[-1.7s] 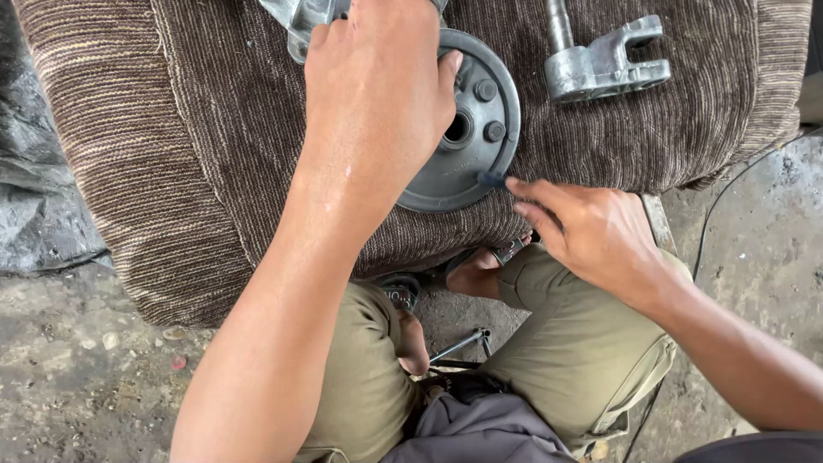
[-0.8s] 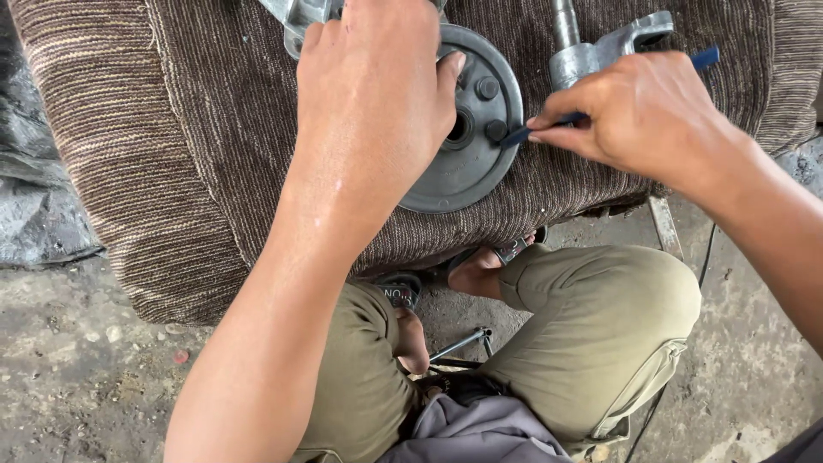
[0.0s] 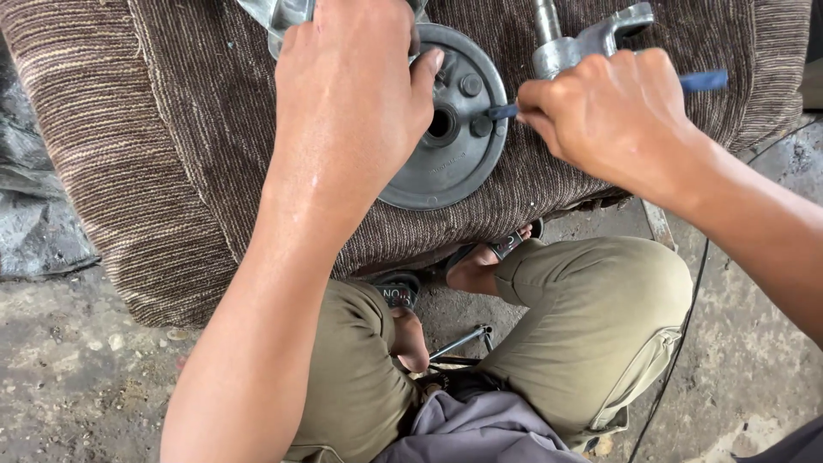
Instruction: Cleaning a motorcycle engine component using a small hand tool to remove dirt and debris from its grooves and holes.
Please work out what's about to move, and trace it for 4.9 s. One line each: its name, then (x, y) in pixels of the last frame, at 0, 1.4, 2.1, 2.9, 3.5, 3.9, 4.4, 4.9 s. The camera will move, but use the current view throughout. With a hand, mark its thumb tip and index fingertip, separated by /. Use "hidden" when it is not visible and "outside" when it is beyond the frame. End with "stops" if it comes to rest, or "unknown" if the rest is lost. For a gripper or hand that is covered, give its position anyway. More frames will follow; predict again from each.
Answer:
blue toothbrush: (602, 98) (505, 93) (451, 40) (448, 49) (472, 76) (476, 87) (474, 82) (477, 93)
left hand: (434, 56)/(395, 58) (420, 48)/(386, 25) (404, 45)/(376, 45) (385, 34)/(358, 53) (392, 38)/(367, 54) (396, 42)/(378, 49) (400, 44)/(383, 42) (393, 37)/(379, 37)
right hand: (524, 113)/(537, 108) (529, 108)/(516, 101) (449, 50)/(451, 41) (460, 62)/(452, 58) (486, 80)/(468, 86) (491, 95)/(472, 99) (490, 95)/(466, 103) (507, 106)/(495, 118)

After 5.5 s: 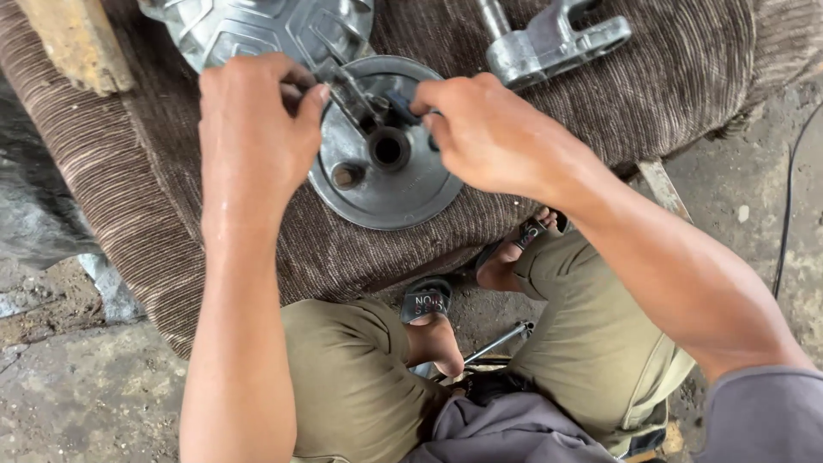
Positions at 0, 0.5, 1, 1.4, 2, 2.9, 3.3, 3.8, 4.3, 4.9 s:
blue toothbrush: (414, 116) (399, 104) (400, 101) (414, 103) (421, 110) (412, 111) (406, 113) (419, 124) (433, 123) (451, 130)
left hand: (327, 93)/(319, 95) (325, 87)/(317, 94) (325, 89)/(316, 94) (318, 86)/(310, 91) (318, 91)/(312, 94) (326, 97)/(313, 96) (327, 98)/(316, 97) (331, 94)/(300, 64) (331, 83)/(313, 63) (322, 86)/(305, 78)
right hand: (437, 115)/(418, 131) (416, 114)/(403, 115) (414, 107)/(404, 104) (419, 128)/(406, 134) (430, 130)/(413, 138) (424, 133)/(409, 130) (412, 124)/(399, 120) (440, 141)/(425, 122) (429, 137)/(418, 123) (437, 137)/(426, 128)

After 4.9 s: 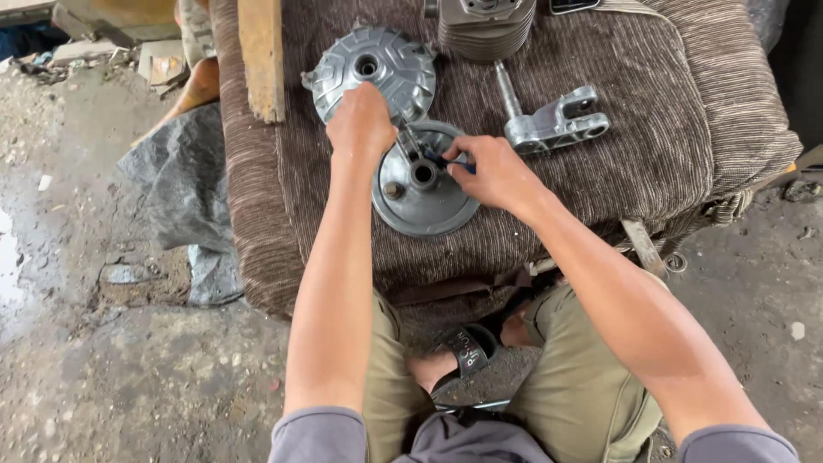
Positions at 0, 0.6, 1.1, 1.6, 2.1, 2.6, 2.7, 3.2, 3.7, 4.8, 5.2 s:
blue toothbrush: (463, 166) (451, 164) (490, 162) (496, 154) (497, 159) (498, 165) (497, 185) (498, 187) (503, 174) (502, 191) (509, 179)
left hand: (387, 134)/(378, 128) (387, 138)/(382, 126) (381, 137)/(395, 138) (372, 147)/(387, 143) (387, 138)/(387, 127) (389, 136)/(387, 121) (388, 136)/(388, 122) (388, 137)/(387, 123) (390, 136)/(385, 116) stops
right hand: (452, 168)/(447, 164) (457, 173)/(460, 173) (462, 165)/(462, 162) (474, 163)/(471, 162) (473, 168)/(466, 171) (470, 169)/(467, 173) (467, 194)/(463, 198) (470, 205)/(466, 207) (465, 188)/(468, 186) (459, 212)/(460, 205) (471, 197)/(474, 193)

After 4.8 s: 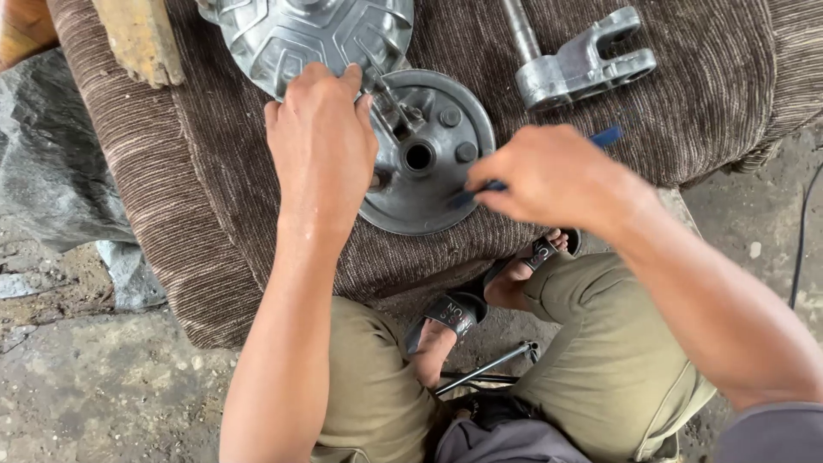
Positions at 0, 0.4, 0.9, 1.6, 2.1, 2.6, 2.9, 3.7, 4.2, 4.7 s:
blue toothbrush: (530, 170) (541, 155) (517, 179) (501, 194) (519, 158) (501, 195) (502, 201) (499, 195) (467, 149) (330, 138)
left hand: (364, 98)/(351, 65) (365, 99)/(352, 67) (364, 100)/(350, 67) (364, 102)/(350, 66) (359, 104)/(352, 79) (364, 106)/(357, 80) (364, 106)/(357, 80) (370, 98)/(340, 66) (463, 192)/(452, 189) (324, 168)/(334, 170)
right hand: (474, 204)/(469, 189) (489, 184)/(488, 172) (461, 206)/(456, 191) (460, 218)/(454, 203) (478, 185)/(470, 179) (450, 212)/(446, 208) (457, 215)/(452, 208) (442, 206)/(443, 202) (466, 150)/(456, 91) (526, 54)/(517, 0)

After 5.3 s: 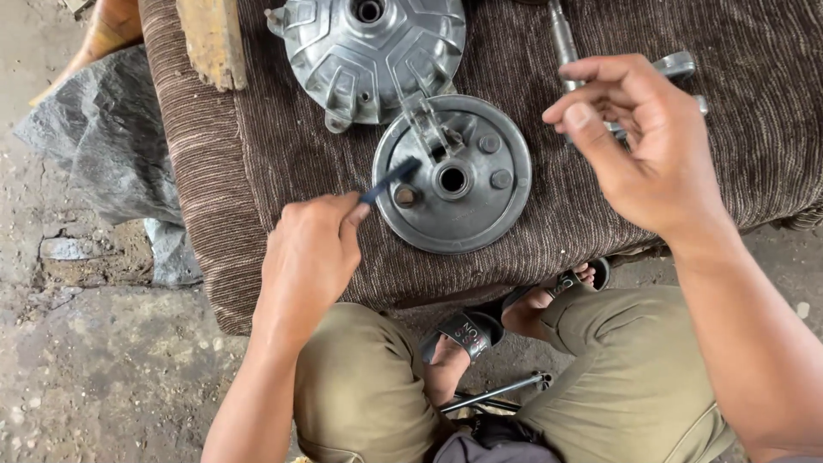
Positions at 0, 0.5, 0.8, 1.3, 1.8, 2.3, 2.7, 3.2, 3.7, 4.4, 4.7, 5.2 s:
blue toothbrush: (366, 197) (375, 173) (372, 173) (373, 192) (360, 196) (358, 194) (361, 192) (363, 194) (365, 221) (377, 181) (367, 211) (366, 219)
left hand: (358, 208)/(360, 220) (374, 190)/(363, 211) (369, 180)/(356, 203) (361, 197)/(366, 208) (356, 215)/(363, 225) (352, 204)/(347, 238) (356, 204)/(351, 237) (358, 204)/(359, 231) (361, 236)/(355, 259) (367, 203)/(365, 220) (355, 243)/(357, 258) (362, 230)/(369, 263)
right hand: (563, 108)/(564, 78) (537, 158)/(528, 124) (535, 162)/(526, 131) (527, 173)/(516, 143) (527, 175)/(515, 147) (525, 176)/(513, 148) (524, 177)/(511, 150) (522, 179)/(508, 150) (516, 189)/(502, 159) (518, 188)/(505, 159) (517, 192)/(504, 164) (515, 194)/(501, 164)

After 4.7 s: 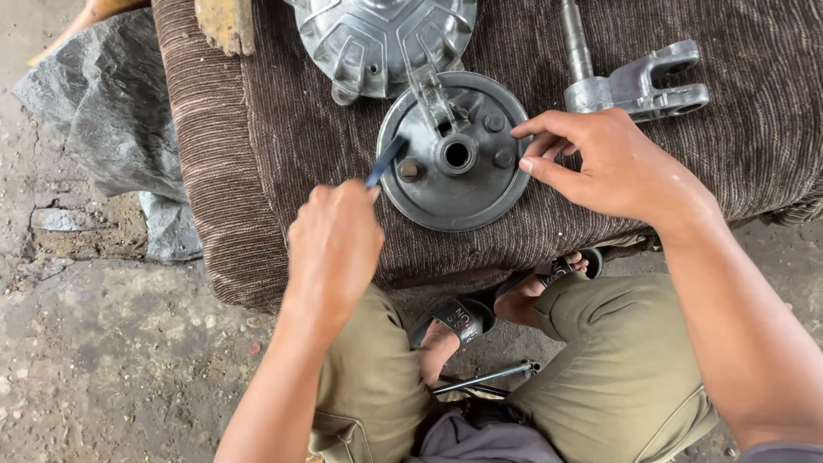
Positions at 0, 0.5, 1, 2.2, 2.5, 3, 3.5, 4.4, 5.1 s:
blue toothbrush: (373, 180) (371, 188) (390, 212) (408, 221) (408, 214) (410, 207) (443, 237) (429, 224) (416, 205)
round metal brake backing plate: (454, 152) (454, 152) (454, 152) (448, 145) (445, 134) (439, 133) (447, 134) (458, 144) (453, 145)
left hand: (360, 211)/(361, 227) (367, 198)/(373, 232) (391, 231)/(395, 246) (414, 239)/(421, 219) (410, 234)/(431, 219) (417, 221)/(436, 215) (451, 248)/(464, 244) (437, 235)/(450, 229) (425, 213)/(443, 205)
right hand: (523, 166)/(511, 138) (521, 167)/(508, 138) (498, 179)/(492, 117) (409, 74)/(417, 56) (415, 53)/(423, 38) (427, 59)/(443, 42) (443, 94)/(457, 64) (443, 76)/(485, 100) (421, 89)/(464, 47)

